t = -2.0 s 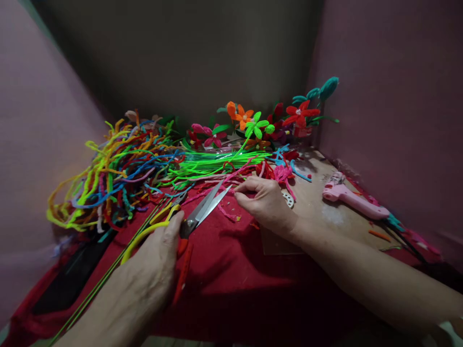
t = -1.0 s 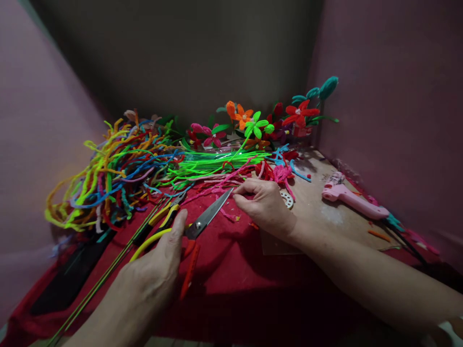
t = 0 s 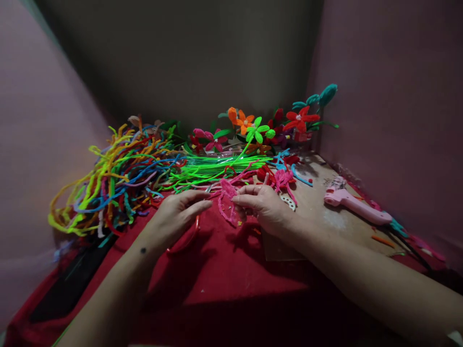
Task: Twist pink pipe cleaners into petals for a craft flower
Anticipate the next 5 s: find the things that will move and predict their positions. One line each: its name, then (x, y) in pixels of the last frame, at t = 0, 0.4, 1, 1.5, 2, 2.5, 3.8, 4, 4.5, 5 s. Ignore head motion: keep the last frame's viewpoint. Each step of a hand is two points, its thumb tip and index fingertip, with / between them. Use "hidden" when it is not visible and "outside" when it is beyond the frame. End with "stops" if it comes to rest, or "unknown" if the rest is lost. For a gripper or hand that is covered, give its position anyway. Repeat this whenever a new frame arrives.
red and yellow handled scissors: (195, 212) (195, 212) (195, 212) (195, 212) (195, 212) (195, 212) (178, 229) (174, 222) (205, 236) (198, 246)
long pink pipe cleaner: (228, 200) (232, 199) (228, 200) (233, 204) (232, 200) (234, 202) (233, 200) (232, 199) (237, 204) (237, 204)
left hand: (210, 204)/(210, 203) (232, 189)/(235, 194) (226, 182)/(228, 191) (239, 200)/(237, 204) (232, 195)/(233, 199) (233, 198)/(233, 206) (170, 247)/(171, 238) (171, 253)/(174, 229) (183, 275)/(200, 231) (189, 262)/(189, 234)
right hand: (234, 201)/(240, 206) (235, 205)/(240, 212) (232, 206)/(239, 214) (235, 210)/(241, 214) (235, 204)/(242, 208) (234, 199)/(237, 198) (235, 202)/(238, 197) (236, 200)/(239, 197) (237, 205)/(239, 197) (238, 204)/(240, 202)

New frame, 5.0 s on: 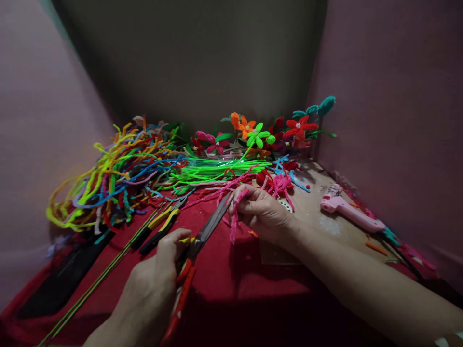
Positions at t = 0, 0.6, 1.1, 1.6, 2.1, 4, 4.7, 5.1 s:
red and yellow handled scissors: (195, 247) (201, 243) (204, 243) (204, 241) (202, 239) (188, 214) (184, 213) (184, 213)
long pink pipe cleaner: (236, 205) (233, 205) (234, 204) (231, 204) (231, 202) (224, 209) (232, 205) (231, 204)
left hand: (185, 262)/(188, 233) (187, 256)/(195, 226) (188, 258)/(198, 227) (187, 257)/(197, 225) (188, 256)/(197, 223) (189, 220)/(188, 211) (226, 216)/(231, 213) (226, 213)/(226, 212)
right hand: (237, 206)/(239, 203) (233, 213)/(234, 208) (231, 215)/(231, 209) (229, 212)/(232, 208) (229, 209)/(231, 208) (229, 208)/(228, 204) (232, 201)/(235, 205) (231, 210)/(231, 206)

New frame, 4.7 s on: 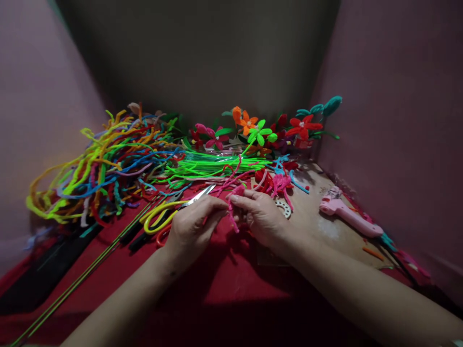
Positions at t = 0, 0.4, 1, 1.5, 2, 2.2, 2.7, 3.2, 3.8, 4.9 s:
long pink pipe cleaner: (231, 202) (230, 202) (229, 199) (222, 212) (221, 214) (222, 213) (221, 218) (229, 206) (231, 203) (237, 197)
left hand: (224, 214)/(229, 211) (223, 211)/(224, 209) (222, 212)/(225, 213) (225, 211)/(228, 208) (227, 215)/(227, 214) (230, 214)/(228, 216) (218, 197)/(218, 201) (232, 206)/(226, 215) (235, 199)/(231, 207) (227, 190)/(225, 194)
right hand: (231, 199)/(234, 203) (229, 208)/(230, 203) (229, 206)/(232, 212) (224, 221)/(229, 224) (220, 227)/(228, 232) (219, 227)/(228, 233) (220, 232)/(233, 236) (225, 218)/(236, 223) (227, 214)/(241, 218) (231, 199)/(235, 202)

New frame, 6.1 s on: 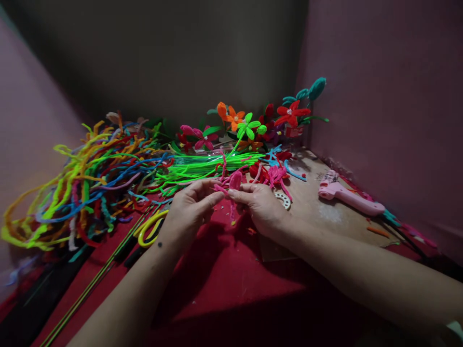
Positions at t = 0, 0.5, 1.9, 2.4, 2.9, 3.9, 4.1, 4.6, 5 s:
red and yellow handled scissors: (153, 226) (153, 226) (175, 217) (187, 220) (201, 222) (181, 213) (178, 212) (180, 208) (180, 208)
long pink pipe cleaner: (229, 190) (228, 197) (225, 195) (224, 194) (226, 198) (222, 196) (221, 197) (229, 190) (222, 196)
left hand: (227, 196)/(225, 192) (225, 196)/(223, 199) (169, 234)/(168, 225) unknown
right hand: (228, 191)/(234, 201) (227, 198)/(234, 205) (232, 196)/(239, 200) (233, 194)/(236, 196) (231, 203)/(234, 202) (223, 215)/(229, 216) (223, 213)/(229, 214) (228, 207)/(231, 212) (226, 206)/(227, 215)

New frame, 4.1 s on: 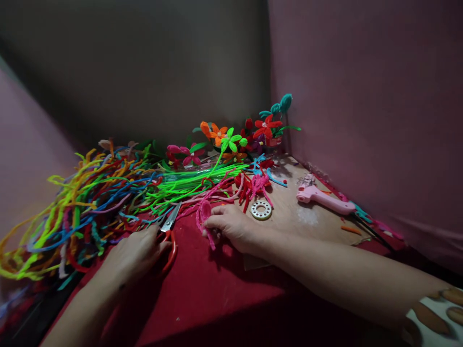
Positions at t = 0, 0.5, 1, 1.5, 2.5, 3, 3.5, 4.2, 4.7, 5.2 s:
long pink pipe cleaner: (202, 212) (209, 204) (202, 210) (211, 197) (197, 195) (196, 196) (198, 196) (200, 195) (196, 197) (202, 202)
pink pipe cleaner petal: (206, 212) (208, 207) (202, 209) (207, 198) (251, 176) (251, 181) (255, 179) (254, 178) (256, 181) hidden
left hand: (167, 235)/(161, 243) (211, 206)/(211, 215) (202, 202)/(202, 209) (212, 205)/(213, 211) (250, 176)/(247, 174) (249, 176)/(248, 179) (252, 186)/(251, 178) (250, 184)/(251, 175) (254, 180)/(252, 181) (203, 227)/(213, 225)
right hand: (205, 227)/(209, 228) (210, 220)/(211, 225) (207, 220)/(207, 229) (209, 219)/(208, 228) (205, 249)/(199, 252) (203, 248)/(196, 251) unknown

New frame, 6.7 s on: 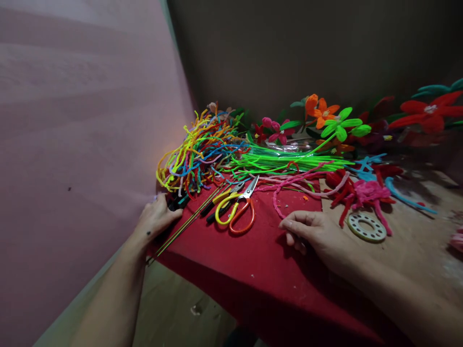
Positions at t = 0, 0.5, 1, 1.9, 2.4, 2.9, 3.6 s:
long pink pipe cleaner: (279, 191) (275, 192) (272, 190) (273, 191) (278, 189) (290, 184) (289, 189)
smartphone with blue back: hidden (165, 223) (167, 214) (167, 214) (167, 214) (167, 214) hidden
right hand: (280, 223)/(287, 236) (279, 221)/(285, 236) (279, 221)/(286, 237) (278, 222)/(286, 236) (279, 223)/(286, 235) (279, 225)/(277, 234) (273, 234)/(263, 232)

